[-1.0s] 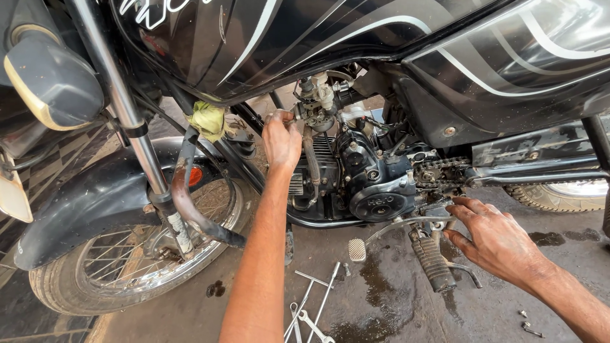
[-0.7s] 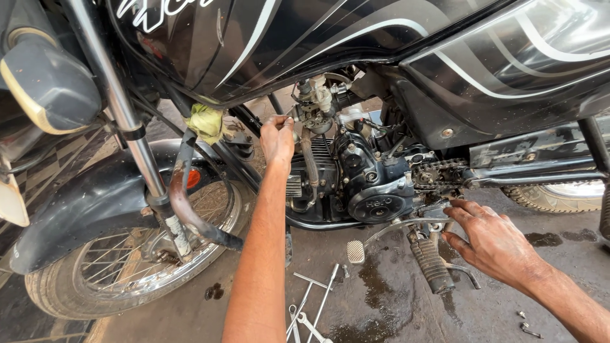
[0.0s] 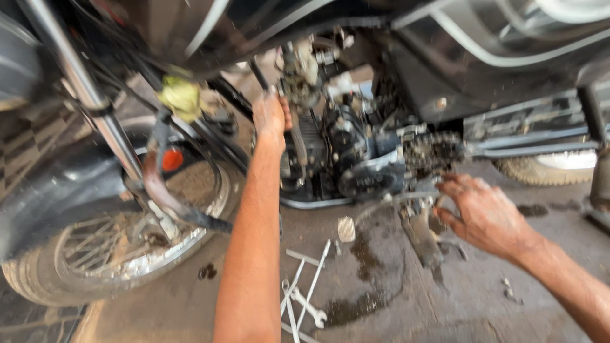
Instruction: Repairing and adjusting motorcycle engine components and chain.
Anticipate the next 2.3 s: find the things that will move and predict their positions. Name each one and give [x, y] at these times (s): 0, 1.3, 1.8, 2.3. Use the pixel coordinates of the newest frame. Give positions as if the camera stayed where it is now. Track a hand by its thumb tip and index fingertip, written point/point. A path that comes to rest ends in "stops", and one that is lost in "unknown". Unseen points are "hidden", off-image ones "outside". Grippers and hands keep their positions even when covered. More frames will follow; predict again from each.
left hand: [272, 88]/[285, 98] [260, 339]/[262, 333] unknown
right hand: [438, 211]/[439, 182] [430, 235]/[425, 204] [430, 244]/[428, 207] [404, 238]/[403, 210]

